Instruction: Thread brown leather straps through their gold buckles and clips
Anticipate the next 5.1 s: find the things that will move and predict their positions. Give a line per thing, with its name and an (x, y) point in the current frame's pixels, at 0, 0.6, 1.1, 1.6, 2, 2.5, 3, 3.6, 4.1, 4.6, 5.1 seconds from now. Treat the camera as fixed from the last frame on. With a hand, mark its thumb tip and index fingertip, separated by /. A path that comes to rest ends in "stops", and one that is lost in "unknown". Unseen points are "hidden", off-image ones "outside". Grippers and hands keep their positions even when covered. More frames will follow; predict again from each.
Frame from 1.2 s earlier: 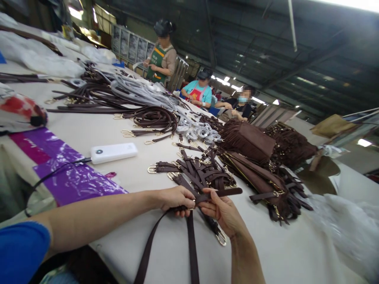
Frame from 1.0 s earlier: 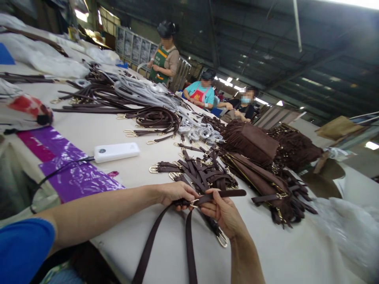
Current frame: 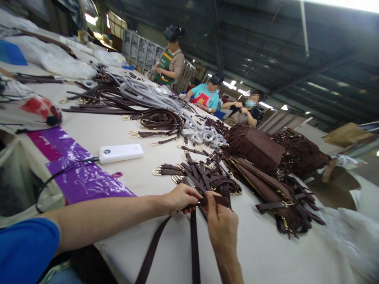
long brown leather strap: (194, 227) (203, 244) (196, 244) (187, 235) (183, 229) (178, 225) (175, 228) (191, 228) (189, 229) (189, 230) (207, 230)
short brown strap with gold buckle and clip: (161, 227) (165, 224) (162, 213) (164, 205) (167, 202) (167, 200) (168, 204) (171, 203) (164, 205) (165, 201) (173, 199)
left hand: (200, 204)/(203, 203) (194, 231)/(206, 219) (194, 219)/(200, 212) (195, 205)/(199, 204) (196, 199)/(199, 197) (198, 199)/(198, 192) (202, 207)/(200, 197) (197, 199)/(200, 197) (193, 207)/(192, 198) (197, 203)/(191, 201) (190, 180)/(191, 179)
right hand: (205, 196)/(203, 194) (213, 211)/(208, 208) (221, 201)/(219, 213) (210, 203)/(213, 211) (206, 202)/(208, 211) (203, 195)/(204, 199) (206, 193)/(203, 195) (202, 202)/(203, 191) (195, 207)/(196, 193) (196, 205)/(197, 203) (204, 203)/(204, 201)

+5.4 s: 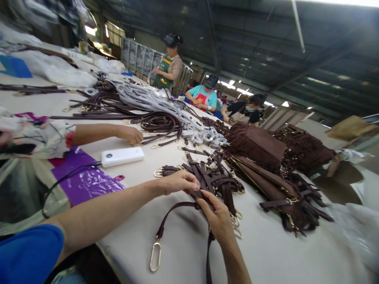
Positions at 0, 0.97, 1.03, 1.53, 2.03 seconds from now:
long brown leather strap: (210, 238) (215, 245) (214, 245) (208, 244) (210, 245)
short brown strap with gold buckle and clip: (175, 206) (170, 202) (171, 202) (170, 201) (170, 196)
left hand: (200, 194)/(197, 192) (199, 200)/(201, 196) (199, 200)/(201, 196) (200, 199)/(202, 197) (199, 204)/(202, 198)
right hand: (200, 198)/(197, 191) (214, 201)/(202, 193) (213, 201)/(201, 192) (203, 196)/(196, 189) (200, 203)/(196, 211)

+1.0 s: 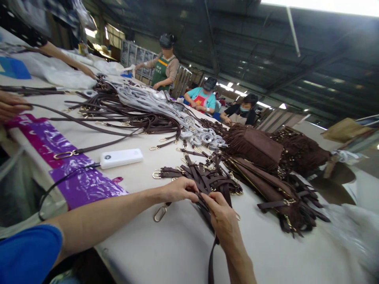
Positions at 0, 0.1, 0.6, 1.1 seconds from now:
right hand: (212, 202)/(200, 194) (211, 202)/(200, 194) (202, 197)/(195, 190) (198, 204)/(195, 212)

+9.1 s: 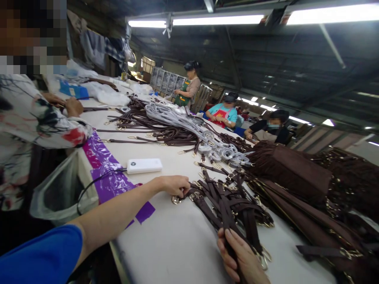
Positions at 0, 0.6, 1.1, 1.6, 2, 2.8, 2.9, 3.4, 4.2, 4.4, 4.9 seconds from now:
long brown leather strap: (229, 241) (225, 259) (241, 259) (217, 253) (215, 250) (222, 258) (220, 260) (206, 266) outside (199, 281) (202, 283)
short brown strap with gold buckle and clip: (187, 192) (202, 217) (204, 225) (197, 221) (196, 221) (199, 225) (196, 226) (187, 222) (186, 243) (184, 239) (182, 236)
left hand: (181, 197)/(183, 197) (205, 216)/(208, 213) (216, 220)/(207, 227) (206, 193)/(212, 192) (210, 197)/(213, 193) (219, 227)/(220, 222) (217, 233)/(224, 228) (213, 238)/(215, 234) (220, 259)/(218, 254) (216, 256)/(216, 250) (216, 252)/(213, 248)
right hand: (225, 228)/(218, 234) (216, 226)/(206, 231) (241, 232)/(227, 254) (218, 231)/(206, 258) (215, 226)/(204, 248) (222, 227)/(211, 249) (219, 229)/(209, 255) (228, 226)/(217, 228) (253, 227)/(241, 228) (234, 227)/(225, 230) (234, 228)/(227, 228)

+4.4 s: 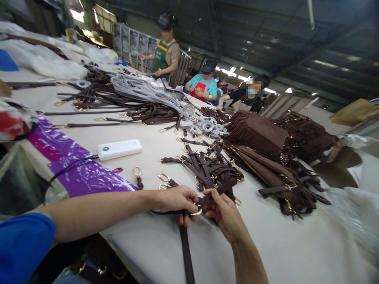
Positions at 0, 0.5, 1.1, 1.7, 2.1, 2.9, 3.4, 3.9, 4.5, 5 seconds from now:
long brown leather strap: (184, 238) (187, 239) (186, 241) (187, 234) (185, 233) (185, 229) (194, 225) (204, 233) (204, 252) (194, 255)
short brown strap with gold buckle and clip: (167, 212) (165, 210) (162, 210) (163, 207) (162, 205) (159, 209) (158, 206) (160, 209) (164, 213) (165, 210)
left hand: (198, 216)/(198, 212) (198, 213)/(196, 210) (196, 215)/(197, 210) (196, 210)/(197, 204) (197, 208)/(192, 204) (190, 208)/(190, 210) (194, 200)/(195, 198) (202, 223)/(203, 213) (194, 241)/(193, 222) (189, 231)/(193, 228)
right hand: (212, 190)/(206, 193) (212, 191)/(207, 192) (211, 190)/(207, 192) (214, 190)/(208, 191) (216, 189)/(212, 192) (204, 192)/(201, 193) (199, 197)/(194, 190) (205, 205)/(194, 193) (197, 201)/(194, 208) (209, 203)/(211, 223)

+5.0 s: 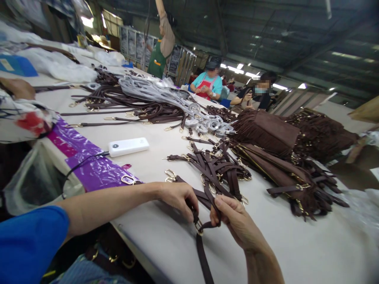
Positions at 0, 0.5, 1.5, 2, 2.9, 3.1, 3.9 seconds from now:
long brown leather strap: (200, 246) (192, 226) (185, 222) (203, 222) (218, 230) (226, 225) (222, 231)
short brown strap with gold buckle and clip: (172, 204) (173, 193) (173, 190) (178, 189) (188, 186) (190, 186) (190, 189)
left hand: (194, 224)/(198, 222) (198, 204)/(203, 202) (198, 201)/(202, 188) (197, 192)/(197, 190) (188, 180)/(184, 178) (187, 178)/(184, 177) (188, 175)/(185, 179)
right hand: (215, 198)/(216, 218) (210, 203)/(215, 214) (212, 186)/(199, 181) (208, 188)/(206, 192) (218, 186)/(205, 191) (212, 193)/(207, 186) (206, 191)/(205, 189)

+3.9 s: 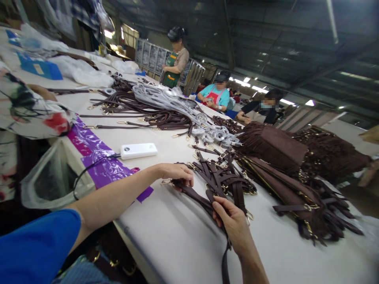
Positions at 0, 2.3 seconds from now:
left hand: (196, 183)/(192, 187) (185, 164)/(187, 166)

